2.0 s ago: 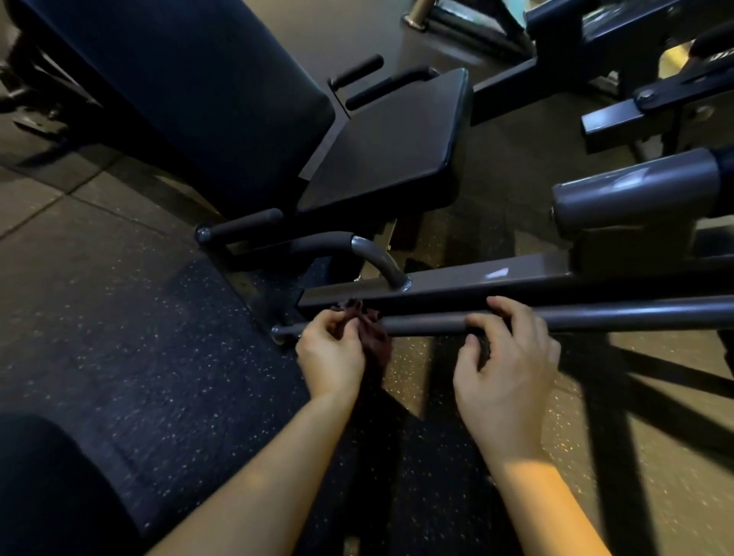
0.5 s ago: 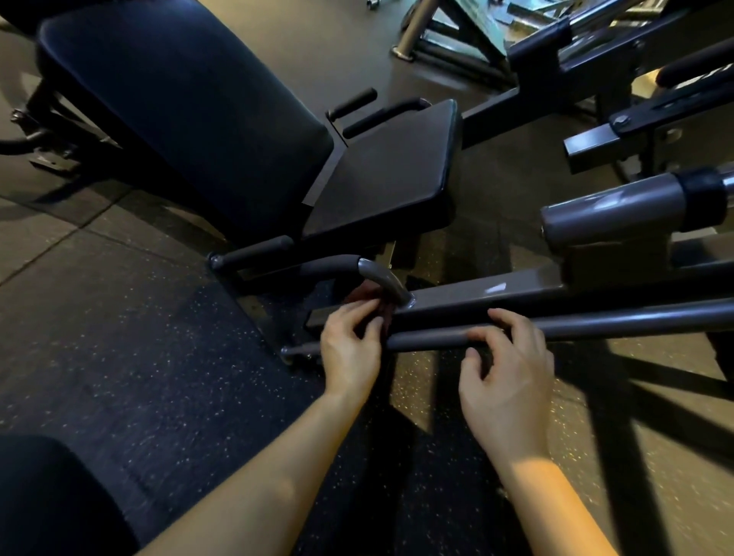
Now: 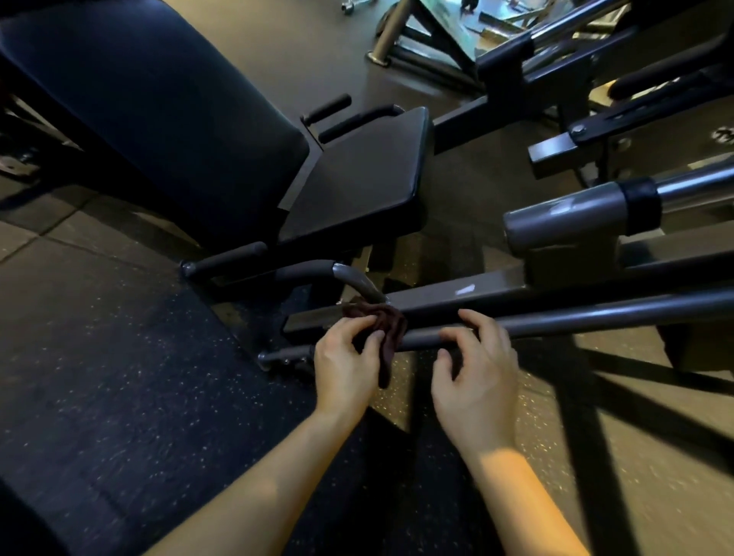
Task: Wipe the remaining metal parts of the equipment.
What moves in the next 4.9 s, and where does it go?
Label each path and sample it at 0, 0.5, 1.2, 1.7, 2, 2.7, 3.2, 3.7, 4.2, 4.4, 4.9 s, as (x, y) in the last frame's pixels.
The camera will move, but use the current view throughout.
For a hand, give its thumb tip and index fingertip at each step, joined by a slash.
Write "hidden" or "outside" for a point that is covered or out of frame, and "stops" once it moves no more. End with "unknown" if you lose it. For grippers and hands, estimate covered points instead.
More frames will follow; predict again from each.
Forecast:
dark maroon towel: (378, 324) (406, 284) (469, 276) (449, 275) (503, 274) (428, 289) (572, 206) (542, 219) (575, 222) (563, 228) (445, 201)
left hand: (378, 329)/(376, 313) (418, 314)/(412, 288) (468, 309)/(478, 286) (445, 309)/(453, 289) (503, 309)/(516, 283) (433, 316)/(440, 299) (576, 245)/(578, 185) (548, 178)/(550, 209) (609, 241)/(558, 196) (598, 198)/(568, 208) (453, 206)/(457, 161)
right hand: (440, 353)/(438, 331) (524, 374)/(593, 336) (533, 349)/(622, 324) (535, 344)/(628, 323) (529, 343)/(625, 321) (541, 347)/(621, 324) (586, 347)/(657, 319) (600, 343)/(670, 306) (603, 315)/(643, 281) (599, 313)/(641, 277) (604, 318)/(635, 284)

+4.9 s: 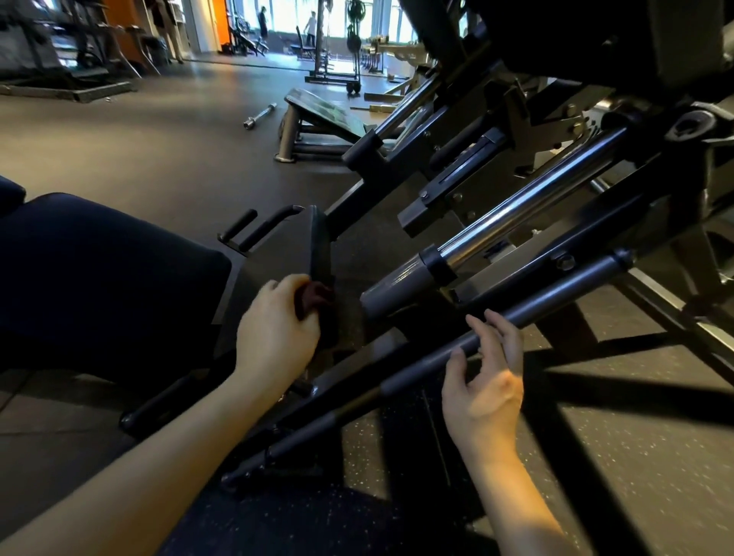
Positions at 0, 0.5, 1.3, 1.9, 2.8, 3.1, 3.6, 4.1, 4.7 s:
dark maroon towel: (313, 300) (388, 279) (384, 383) (400, 329) (397, 326) (389, 335) (404, 323) (406, 318) (403, 315)
left hand: (320, 303)/(312, 268) (381, 304)/(383, 269) (389, 346)/(395, 339) (366, 301)/(369, 281) (368, 301)/(371, 284) (367, 302)/(370, 284) (368, 299)/(371, 284) (369, 301)/(371, 286) (361, 294)/(372, 285)
right hand: (455, 351)/(467, 317) (455, 348)/(466, 319) (400, 357)/(401, 333) (399, 323)/(415, 306) (402, 308)/(418, 299) (389, 316)/(403, 309) (428, 294)/(443, 291) (414, 296)/(428, 288) (414, 302)/(427, 293)

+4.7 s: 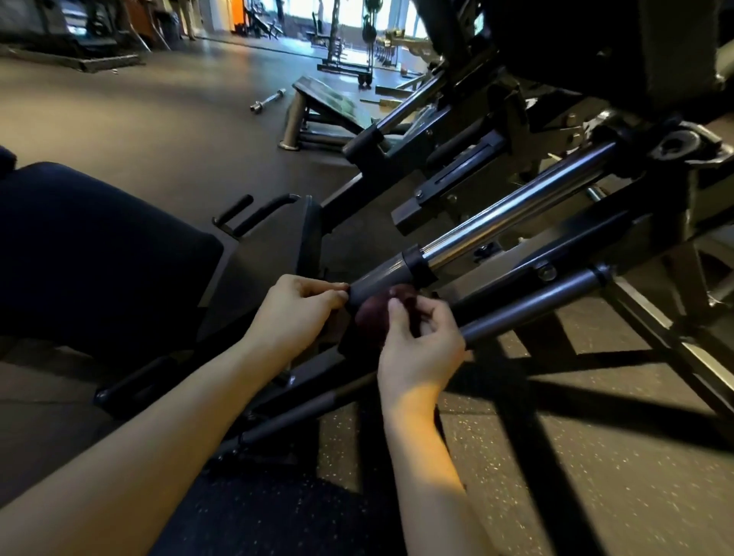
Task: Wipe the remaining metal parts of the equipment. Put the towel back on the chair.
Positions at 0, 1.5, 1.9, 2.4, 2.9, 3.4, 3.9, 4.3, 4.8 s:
dark maroon towel: (380, 313) (389, 338) (363, 330) (353, 256) (204, 254) outside hidden hidden hidden
left hand: (341, 288)/(353, 281) (341, 296)/(358, 289) (317, 285)/(340, 281) (318, 268)/(329, 259) (194, 236)/(215, 220) unknown
right hand: (392, 300)/(405, 293) (404, 299)/(410, 295) (393, 290)/(401, 282) (315, 269)/(310, 260) (227, 236)/(234, 232) outside unknown

